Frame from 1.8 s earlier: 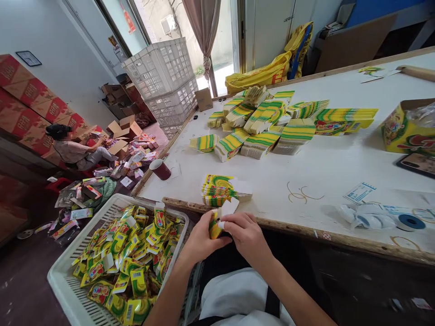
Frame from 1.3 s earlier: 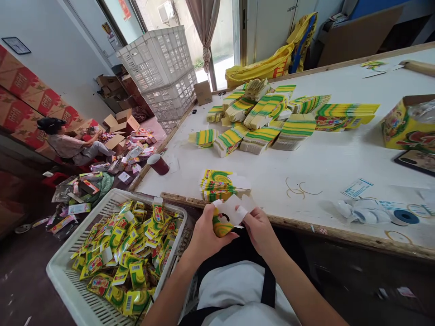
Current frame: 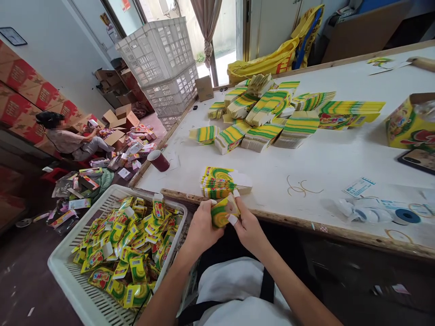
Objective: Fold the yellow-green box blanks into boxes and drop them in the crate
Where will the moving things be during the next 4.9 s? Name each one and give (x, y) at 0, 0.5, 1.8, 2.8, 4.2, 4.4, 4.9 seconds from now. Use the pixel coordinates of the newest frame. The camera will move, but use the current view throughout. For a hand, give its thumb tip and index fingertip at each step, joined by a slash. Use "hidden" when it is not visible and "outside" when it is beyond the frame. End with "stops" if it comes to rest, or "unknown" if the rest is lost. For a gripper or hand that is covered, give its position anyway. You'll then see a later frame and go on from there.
yellow-green paper box: hidden (221, 176) (218, 177) (199, 208) (215, 209) (214, 228) (218, 204)
left hand: (221, 226)/(217, 206) (219, 229)/(218, 211) (211, 220)/(206, 207) (183, 207)/(198, 198) (196, 202)/(204, 196) (198, 220)/(209, 202) (227, 222)/(214, 201)
right hand: (225, 216)/(225, 192) (226, 223)/(216, 222) (235, 184)/(226, 173) (207, 225)/(208, 211) (231, 215)/(220, 211) (234, 217)/(220, 225) (234, 211)/(239, 200)

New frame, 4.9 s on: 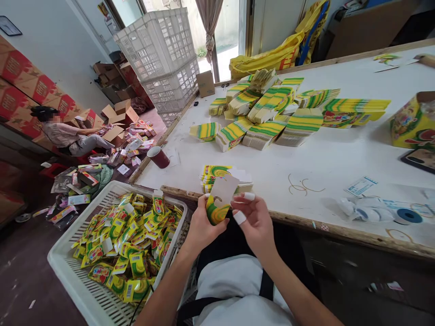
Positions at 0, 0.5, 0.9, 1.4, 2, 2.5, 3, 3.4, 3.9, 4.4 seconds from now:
yellow-green paper box: (220, 202) (229, 219) (231, 218) (226, 215) (222, 218) (215, 216) (220, 205) (218, 206) (219, 204) hidden
left hand: (228, 220)/(215, 199) (236, 232)/(225, 200) (235, 232)/(225, 212) (230, 233)/(223, 210) (227, 228)/(222, 205) (221, 225)/(213, 198) (220, 215)/(203, 193) (213, 204)/(202, 196) (216, 206)/(209, 197) (156, 210)/(148, 208)
right hand: (235, 209)/(240, 198) (236, 205)/(226, 211) (230, 214)/(222, 208) (224, 220)/(223, 207) (228, 219)/(217, 204) (227, 220)/(216, 216) (229, 214)/(226, 206) (229, 216)/(226, 212) (225, 210)/(230, 186) (222, 186)/(223, 162)

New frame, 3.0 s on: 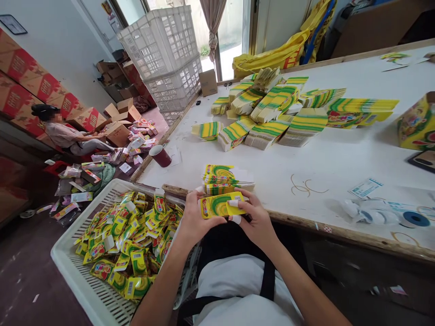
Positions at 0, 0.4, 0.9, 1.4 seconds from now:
left hand: (221, 215)/(205, 192) (214, 203)/(203, 195) (218, 205)/(211, 196) (157, 208)/(150, 206)
right hand: (231, 214)/(228, 205) (230, 215)/(227, 211) (227, 209)/(232, 185) (223, 185)/(225, 161)

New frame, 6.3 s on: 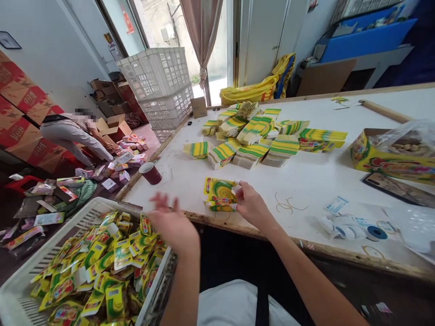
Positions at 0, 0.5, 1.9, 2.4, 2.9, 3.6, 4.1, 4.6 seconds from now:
yellow-green paper box: (221, 189) (209, 213) (230, 225) (232, 221) (236, 227) (234, 225) (236, 229) (229, 227)
left hand: (163, 210)/(171, 196) (194, 205)/(208, 197) (219, 212)/(224, 209) (242, 245)/(232, 212) (240, 248)/(230, 217) (228, 234)/(224, 215) (240, 252)/(230, 212) (236, 242)/(222, 220)
right hand: (239, 203)/(234, 185) (224, 229)/(226, 209) (241, 225)/(235, 224) (249, 224)/(254, 204) (236, 224)/(231, 222) (242, 227)/(241, 233) (250, 223)/(245, 226) (245, 230)/(237, 226)

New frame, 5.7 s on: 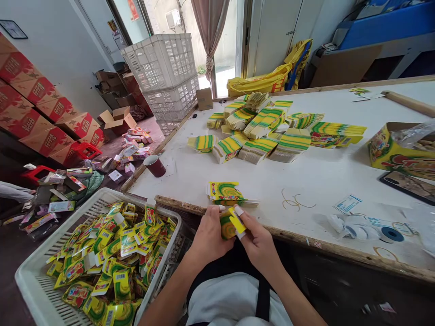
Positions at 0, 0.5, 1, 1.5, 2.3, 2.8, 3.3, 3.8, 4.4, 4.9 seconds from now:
yellow-green paper box: (231, 223) (223, 220) (209, 221) (170, 213) hidden hidden hidden hidden hidden hidden
yellow-green paper box: (225, 191) (225, 191) (225, 191) (220, 192) (194, 215) (201, 213) (199, 229) (202, 221) (202, 222) (203, 226)
left hand: (230, 236)/(227, 213) (223, 233)/(217, 209) (210, 233)/(202, 210) (172, 224)/(160, 213) (185, 206)/(204, 200) (190, 213)/(200, 205) (218, 240)/(211, 214) (218, 235)/(207, 206) (218, 235)/(211, 212) (217, 241)/(213, 219)
right hand: (238, 230)/(232, 208) (239, 226)/(231, 222) (222, 228)/(216, 224) (225, 206)/(226, 191) (210, 228)/(213, 211) (212, 222)/(214, 218) (223, 221)/(210, 228) (219, 209)/(224, 208) (216, 221)/(218, 219) (213, 219)/(208, 217)

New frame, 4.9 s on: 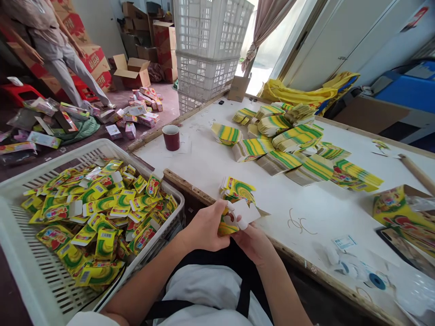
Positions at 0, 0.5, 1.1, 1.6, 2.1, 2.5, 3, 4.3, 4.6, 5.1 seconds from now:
yellow-green paper box: (233, 219) (227, 219) (226, 211) (224, 210) (134, 195) stops
yellow-green paper box: (239, 188) (239, 188) (239, 188) (239, 188) (240, 188) (242, 187) (200, 207) (234, 220) (236, 218) (238, 222)
left hand: (226, 235)/(231, 213) (226, 233)/(229, 205) (227, 224)/(224, 202) (226, 223)/(223, 201) (182, 187)/(170, 173) (231, 213)/(226, 195) (194, 194)/(207, 194) (235, 238)/(235, 203) (236, 236)/(235, 206) (231, 241)/(235, 218)
right hand: (236, 214)/(223, 209) (228, 223)/(225, 201) (231, 219)/(223, 203) (227, 221)/(223, 210) (253, 203)/(252, 193) (245, 206)/(258, 192) (207, 231)/(214, 215) (250, 210)/(242, 210) (253, 216)/(229, 214) (235, 216)/(230, 208)

